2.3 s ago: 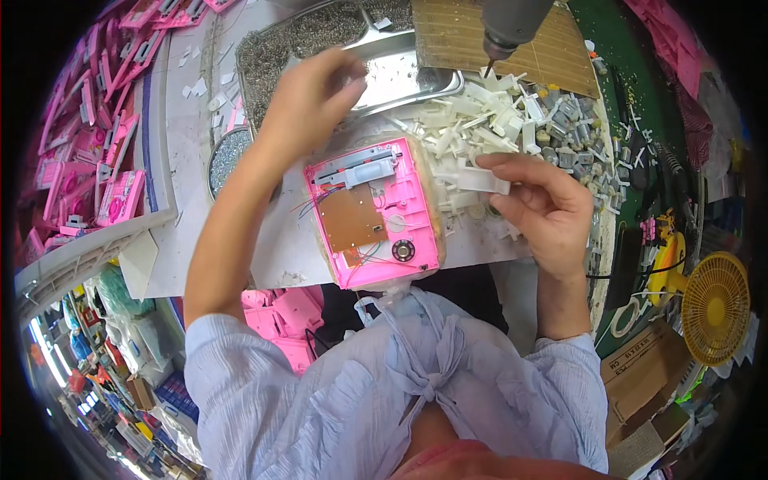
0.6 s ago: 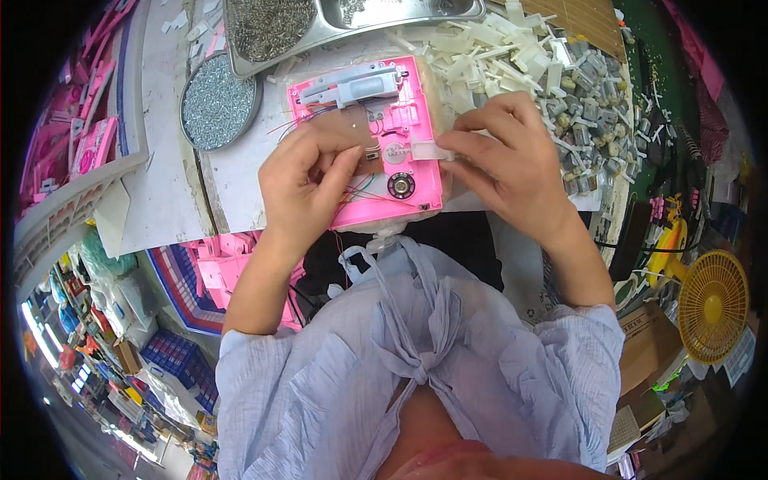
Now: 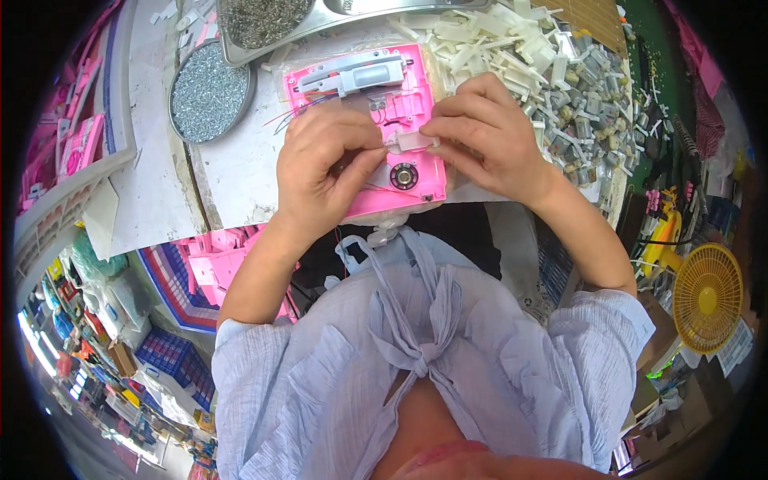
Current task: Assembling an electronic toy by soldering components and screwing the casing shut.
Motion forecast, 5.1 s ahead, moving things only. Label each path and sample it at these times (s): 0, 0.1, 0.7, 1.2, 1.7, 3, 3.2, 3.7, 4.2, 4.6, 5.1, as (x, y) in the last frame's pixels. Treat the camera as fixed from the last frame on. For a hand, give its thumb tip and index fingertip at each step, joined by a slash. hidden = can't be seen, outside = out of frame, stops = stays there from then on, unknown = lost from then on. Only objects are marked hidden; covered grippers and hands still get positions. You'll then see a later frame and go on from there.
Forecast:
small silver motor: hidden hidden hidden (526, 128) (579, 185) (622, 163) (639, 150) (561, 153) (520, 137) (515, 147) (423, 184)
left hand: (382, 153)/(376, 144) (379, 157)/(375, 149) (373, 173)/(375, 164) (475, 157)/(496, 103) (582, 138)/(582, 110) (611, 33)/(609, 24) (619, 34)/(615, 27) (364, 183)/(365, 169) (358, 215)/(358, 206) (399, 211)/(400, 189) (404, 209)/(398, 181)
right hand: (439, 149)/(432, 127) (439, 150)/(434, 128) (566, 116)/(569, 97) (545, 140)/(547, 128) (597, 200)/(589, 190) (629, 187)/(627, 165) (630, 172)/(640, 123) (562, 172)/(567, 139) (530, 151)/(520, 125) (517, 171)/(511, 130) (425, 211)/(412, 153)

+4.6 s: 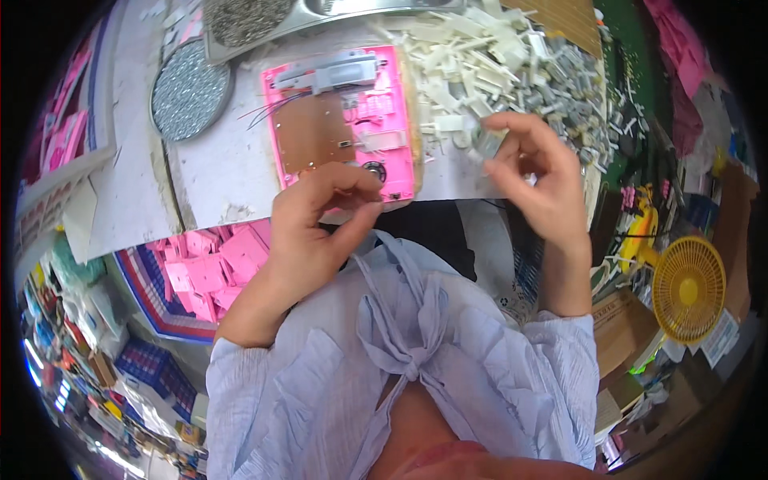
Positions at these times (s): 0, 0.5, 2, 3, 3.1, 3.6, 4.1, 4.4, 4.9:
small silver motor: (486, 143) (391, 180) (403, 163) (361, 104) hidden hidden hidden hidden hidden
left hand: (370, 207)/(372, 185) (375, 205)/(369, 176) (332, 167)/(320, 143) (286, 136)/(262, 121) (286, 133)/(266, 122) (278, 126)/(280, 128) (276, 120)/(285, 132) (262, 116)/(260, 113) (307, 132)/(311, 109)
right hand: (489, 167)/(483, 126) (397, 206)/(383, 148) (413, 178)/(411, 152) (380, 98)/(382, 78) (347, 96)/(343, 77) (327, 126)/(316, 118) (309, 117)/(297, 108) (346, 129)/(334, 121) (376, 115)/(369, 104)

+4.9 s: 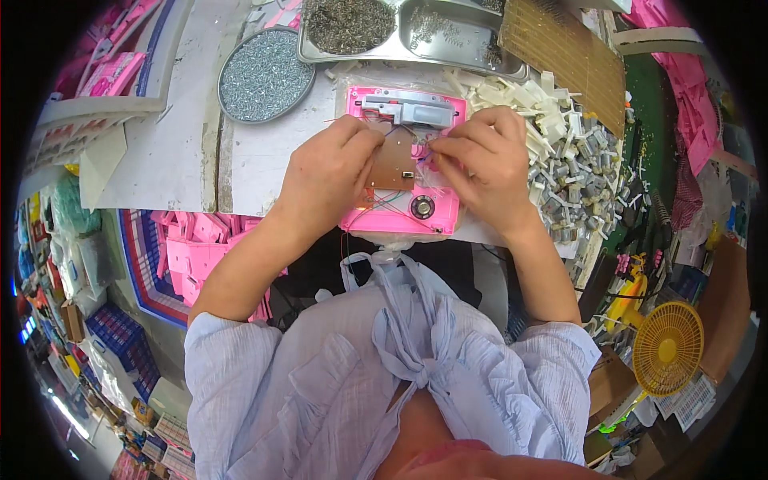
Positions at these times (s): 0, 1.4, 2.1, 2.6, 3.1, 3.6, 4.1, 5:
black soldering iron: hidden (659, 231) (530, 227) (524, 219) (522, 226) (528, 228) (531, 228) (515, 235)
left hand: (371, 153)/(382, 134) (409, 128)/(408, 124) (432, 150)/(437, 139) (433, 149)/(439, 139) (433, 150)/(440, 137) (434, 148)/(436, 142) (435, 148)/(439, 140) (435, 159)/(435, 151)
right hand: (438, 156)/(438, 145) (662, 232)/(661, 229) (526, 229)/(524, 206) (512, 221)/(515, 200) (507, 226)/(517, 207) (515, 229)/(525, 210) (518, 229)/(529, 209) (499, 236)/(511, 215)

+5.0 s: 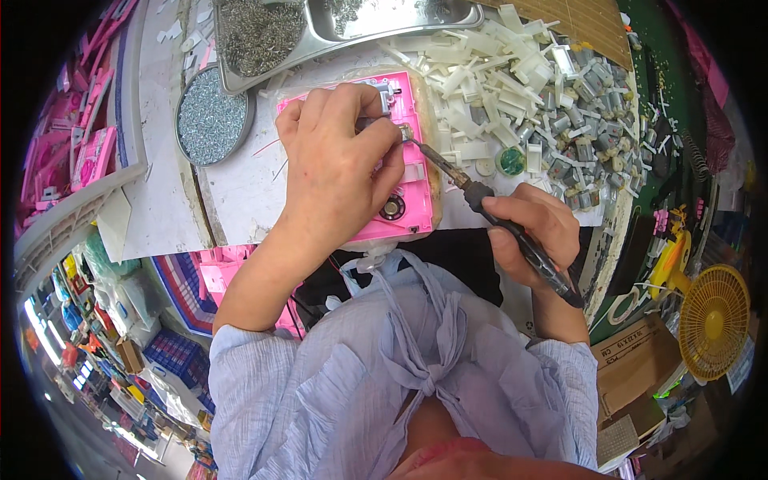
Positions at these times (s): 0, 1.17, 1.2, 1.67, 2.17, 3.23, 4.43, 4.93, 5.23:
black soldering iron: (503, 222) (507, 225) (507, 225) (520, 216) (513, 178) (388, 90) (454, 195) (445, 191) (447, 193)
left hand: (392, 150)/(386, 142) (392, 151)/(389, 142) (391, 152)/(390, 142) (312, 157)/(299, 133) (340, 129)/(332, 112) (353, 123)/(351, 116) (348, 139)/(336, 134) (343, 134)/(333, 133) (344, 133)/(333, 133)
right hand: (485, 225)/(490, 199) (491, 224)/(495, 201) (491, 225)/(495, 201) (504, 210)/(510, 188) (492, 189)/(500, 152) (367, 113)/(352, 55) (435, 194)/(442, 173) (426, 188)/(429, 171) (432, 184)/(420, 180)

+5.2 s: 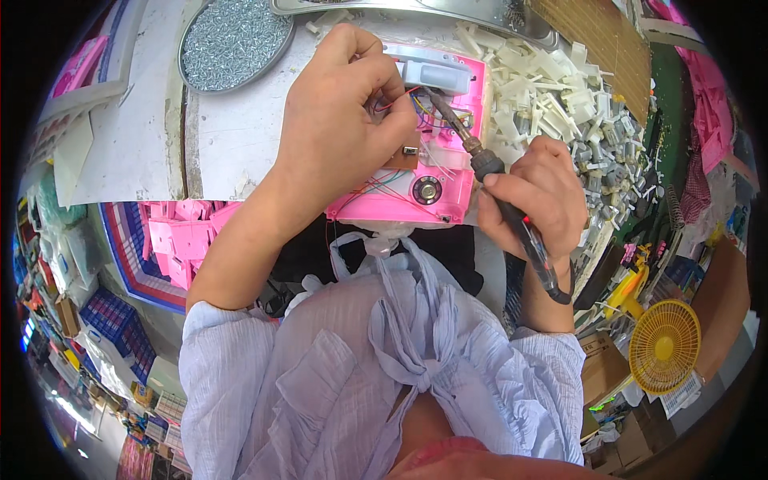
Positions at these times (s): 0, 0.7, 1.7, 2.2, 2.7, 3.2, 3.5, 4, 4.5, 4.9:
black soldering iron: (503, 192) (515, 192) (513, 178) (514, 190) (531, 199) (572, 207) (528, 162) (530, 169) (534, 230) (523, 223)
left hand: (398, 99)/(388, 94) (397, 100)/(387, 95) (397, 97)/(386, 91) (397, 97)/(388, 92) (397, 95)/(389, 91) (415, 166)/(435, 155) (430, 153)/(429, 144) (424, 157)/(428, 146) (408, 174)/(420, 161) (405, 175)/(420, 160)
right hand: (478, 178)/(490, 173) (499, 185)/(509, 167) (491, 173)/(507, 155) (485, 180)/(509, 167) (506, 191)/(530, 178) (549, 210)/(580, 190) (479, 170)/(522, 117) (485, 173)/(516, 136) (514, 232)/(518, 206) (503, 228)/(504, 202)

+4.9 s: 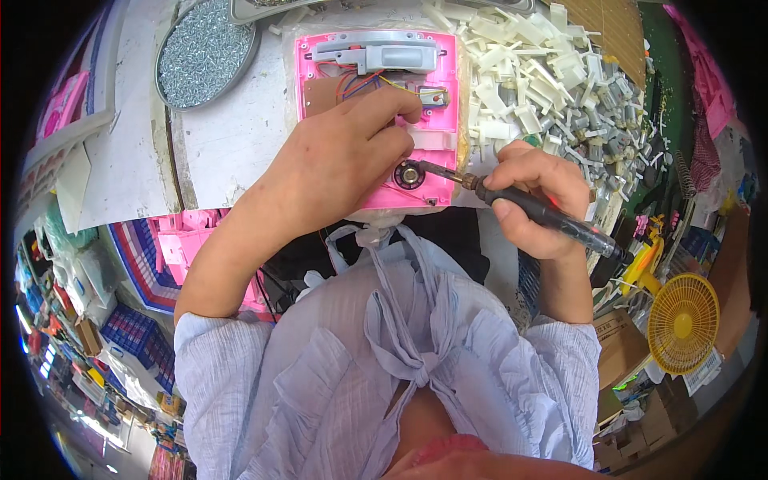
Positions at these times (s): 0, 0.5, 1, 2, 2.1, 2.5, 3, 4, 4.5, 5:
black soldering iron: (517, 200) (527, 210) (519, 208) (549, 203) (544, 202) (532, 207) (522, 210) (557, 223) (566, 219) (574, 219)
left hand: (389, 161)/(401, 144) (391, 160)/(403, 147) (391, 162)/(400, 146) (392, 161)/(400, 147) (392, 162)/(400, 147) (395, 163)/(403, 151) (392, 163)/(403, 151) (391, 168)/(410, 153) (395, 187)/(417, 168) (377, 165)/(388, 149)
right hand: (495, 208)/(495, 179) (507, 208)/(507, 190) (500, 212)/(499, 190) (537, 205)/(535, 173) (532, 203)/(531, 171) (514, 206)/(516, 179) (497, 213)/(498, 184) (535, 217)/(545, 190) (548, 213)/(558, 184) (558, 214)/(568, 185)

